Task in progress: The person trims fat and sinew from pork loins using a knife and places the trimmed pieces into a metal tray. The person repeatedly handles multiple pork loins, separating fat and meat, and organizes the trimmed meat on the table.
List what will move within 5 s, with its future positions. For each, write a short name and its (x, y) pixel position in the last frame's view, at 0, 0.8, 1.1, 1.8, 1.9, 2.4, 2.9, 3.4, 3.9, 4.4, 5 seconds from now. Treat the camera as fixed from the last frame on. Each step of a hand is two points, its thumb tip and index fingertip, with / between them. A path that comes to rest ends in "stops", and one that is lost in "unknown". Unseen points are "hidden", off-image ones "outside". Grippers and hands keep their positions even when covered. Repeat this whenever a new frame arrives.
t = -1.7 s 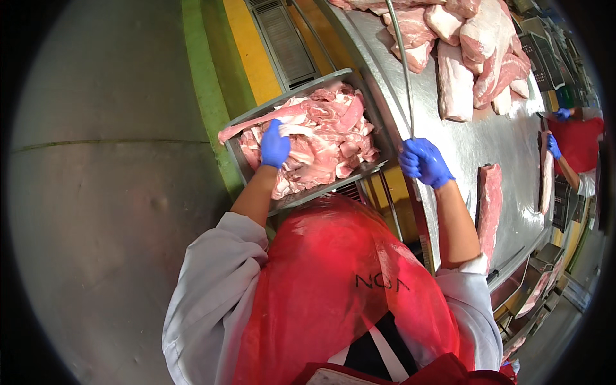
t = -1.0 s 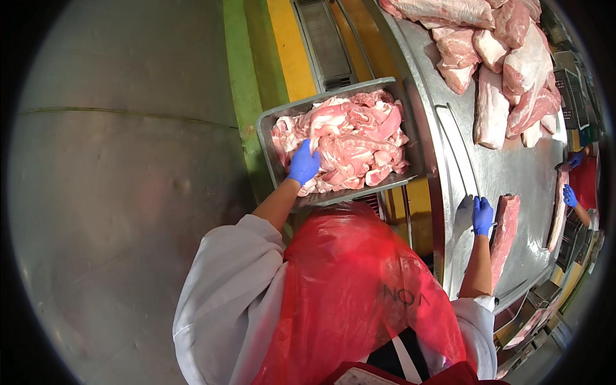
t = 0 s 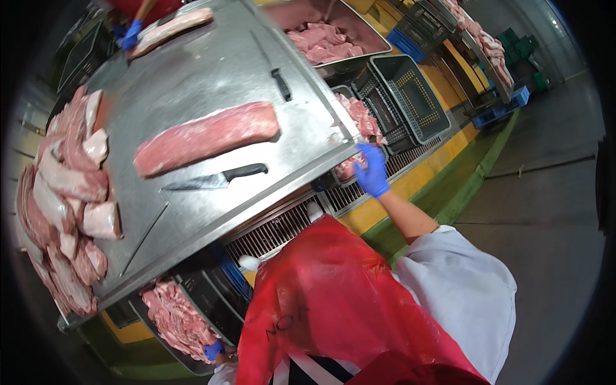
metal meat hook with T-handle: (144, 239) (144, 239) (144, 239) (144, 239) (144, 239) (144, 239) (144, 239) (144, 239) (125, 227) (176, 370) (174, 376)
gray perforated plastic crate: (409, 97) (409, 112) (399, 106) (240, 237) (174, 293) outside (159, 371) (155, 374) (103, 244) stops
left hand: (218, 337)/(201, 340) (229, 295)/(215, 292) (227, 273)/(216, 267) (160, 345)/(147, 310) outside/(152, 363) outside outside outside outside outside outside
right hand: (355, 164)/(359, 148) (394, 148)/(396, 150) (424, 118)/(426, 123) unknown

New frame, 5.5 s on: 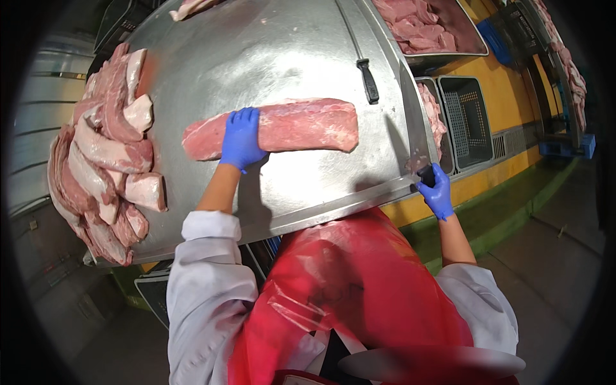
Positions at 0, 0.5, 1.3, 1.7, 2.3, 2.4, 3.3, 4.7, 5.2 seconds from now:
black-handled butcher knife: (416, 140) (379, 110) (396, 155) (406, 115) (359, 79) (350, 76) (310, 131) (290, 139) (272, 142)
long pork loin: (272, 128) (268, 143) (251, 148) (297, 130) (286, 117) (279, 115) (271, 112) (275, 104) (270, 113)
strip of pork fat: hidden hidden hidden hidden hidden hidden hidden (257, 89) (246, 94)
left hand: (265, 147)/(257, 113) (261, 164)/(244, 143) (265, 208)/(262, 205) (269, 154)/(269, 120) (312, 124)/(300, 91) (279, 138)/(266, 112) (262, 116)/(258, 99) (262, 68)/(262, 73) (227, 66)/(232, 66)
right hand: (416, 183)/(420, 173) (390, 149)/(389, 140) (395, 183)/(396, 174) (405, 136)/(401, 132) (361, 95)/(360, 93) (350, 92)/(351, 88) (305, 143)/(322, 114) (303, 145)/(296, 112) (281, 151)/(272, 123)

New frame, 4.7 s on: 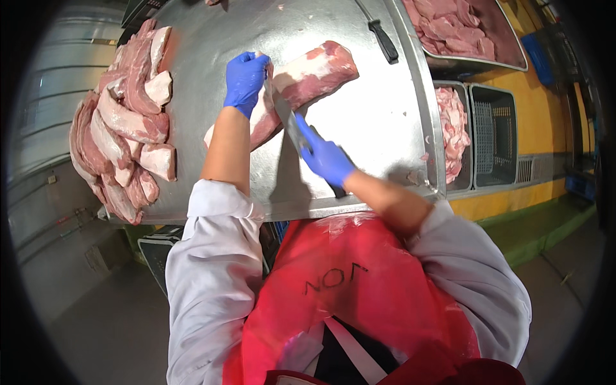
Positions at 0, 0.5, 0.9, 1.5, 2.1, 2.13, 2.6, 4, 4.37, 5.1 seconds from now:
black-handled butcher knife: (293, 130) (274, 130) (238, 115) (226, 138) (339, 92) (347, 82) (343, 83) (308, 78) (309, 107) (290, 139)
long pork loin: (284, 92) (279, 100) (279, 100) (279, 100) (279, 100) (284, 95) (290, 97) (282, 91) (281, 91) (271, 96)
strip of pork fat: (268, 75) (252, 81) (265, 98) (240, 101) (490, 162) (490, 162) hidden hidden hidden hidden
strip of pork fat: hidden hidden hidden hidden hidden hidden hidden (300, 58) (290, 57) (263, 61)
left hand: (268, 57)/(268, 61) (228, 56)/(233, 56) (271, 46)/(273, 55) (185, 91)/(185, 101) (318, 101)/(321, 73) (276, 94)/(273, 74) (245, 112)/(242, 105) (301, 46)/(298, 54) (289, 44)/(287, 48) (253, 32)/(256, 36)
right hand: (301, 138)/(299, 104) (281, 141)/(277, 111) (260, 155)/(255, 137) (240, 169)/(239, 143) (321, 107)/(327, 81) (335, 96)/(344, 68) (341, 109)/(355, 77) (310, 92)/(318, 61) (311, 120)/(312, 85) (295, 144)/(290, 109)

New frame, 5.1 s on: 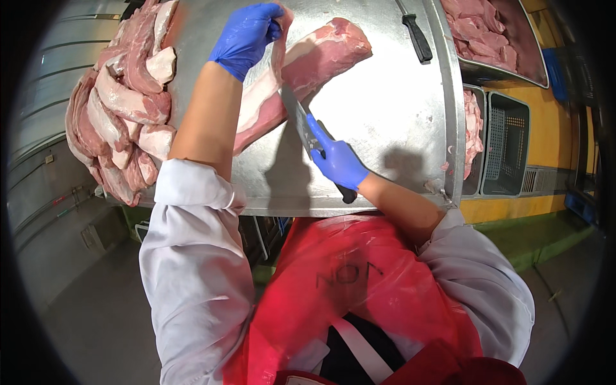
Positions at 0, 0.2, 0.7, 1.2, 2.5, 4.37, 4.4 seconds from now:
black-handled butcher knife: (306, 133) (283, 97) (284, 140) (243, 119) (234, 188) (337, 30) (328, 30)
strip of pork fat: (280, 43) (278, 40) (251, 57) (234, 55) outside (492, 94) (492, 94)
left hand: (272, 10)/(274, 15) (267, 14)/(269, 19) (187, 20)/(199, 28) (117, 63)/(124, 71) unknown
right hand: (310, 138)/(308, 100) (289, 111)/(285, 74) (289, 142)/(278, 112) (253, 134)/(246, 104) (262, 175)/(240, 154) (337, 45)/(347, 17) (333, 44)/(342, 17)

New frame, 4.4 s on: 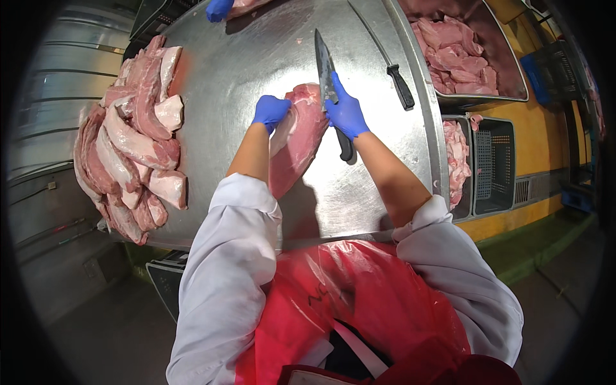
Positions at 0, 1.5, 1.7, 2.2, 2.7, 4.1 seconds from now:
black-handled butcher knife: (328, 87) (329, 191) (300, 128) (277, 153) (279, 208) (324, 97)
long pork loin: (295, 140) (280, 157) (280, 157) (280, 157) (280, 157) (286, 157)
thin strip of fat and sinew: hidden (256, 127) (270, 130) (282, 126) (252, 134) (459, 180)
left hand: (294, 101)/(288, 104) (246, 120)/(240, 115) (260, 141)/(263, 123) (258, 123)/(259, 111) (203, 140)/(201, 126) (264, 193)/(254, 189)
right hand: (333, 101)/(340, 74) (344, 206)/(333, 173) (305, 147)/(304, 117) (279, 163)/(278, 138) (277, 206)/(271, 180) (328, 108)/(327, 79)

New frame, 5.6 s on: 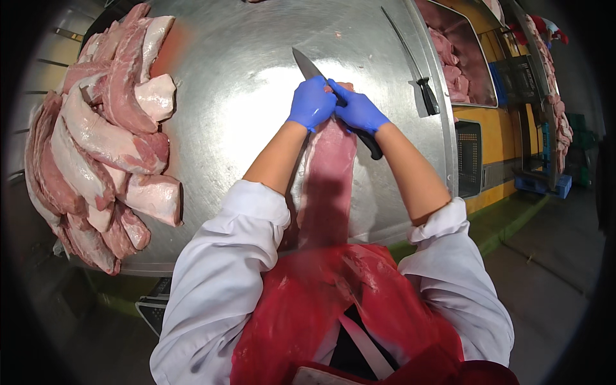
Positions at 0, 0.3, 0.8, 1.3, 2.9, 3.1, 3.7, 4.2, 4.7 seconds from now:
black-handled butcher knife: (327, 91) (339, 119) (332, 132) (326, 179) (322, 138) (305, 134) (322, 177) (389, 270) (341, 191)
long pork loin: (329, 168) (327, 169) (326, 171) (323, 175) (312, 167) (305, 172) (331, 164) (331, 164) (334, 155)
short pale strip of sinew: hidden (331, 82) (337, 84) (317, 116) (205, 373) stops
left hand: (327, 92)/(322, 94) (334, 85)/(328, 88) (346, 69)/(342, 75) (339, 66)/(339, 67) (159, 317)/(142, 318) (306, 220)/(281, 209) (289, 225)/(276, 213) (319, 197)/(309, 187) (321, 188)/(320, 191)
right hand: (340, 112)/(331, 90) (350, 129)/(345, 100) (335, 137)/(336, 106) (338, 194)/(333, 163) (326, 151)/(324, 117) (311, 144)/(305, 112) (344, 197)/(330, 170) (400, 288)/(398, 268) (357, 211)/(353, 186)

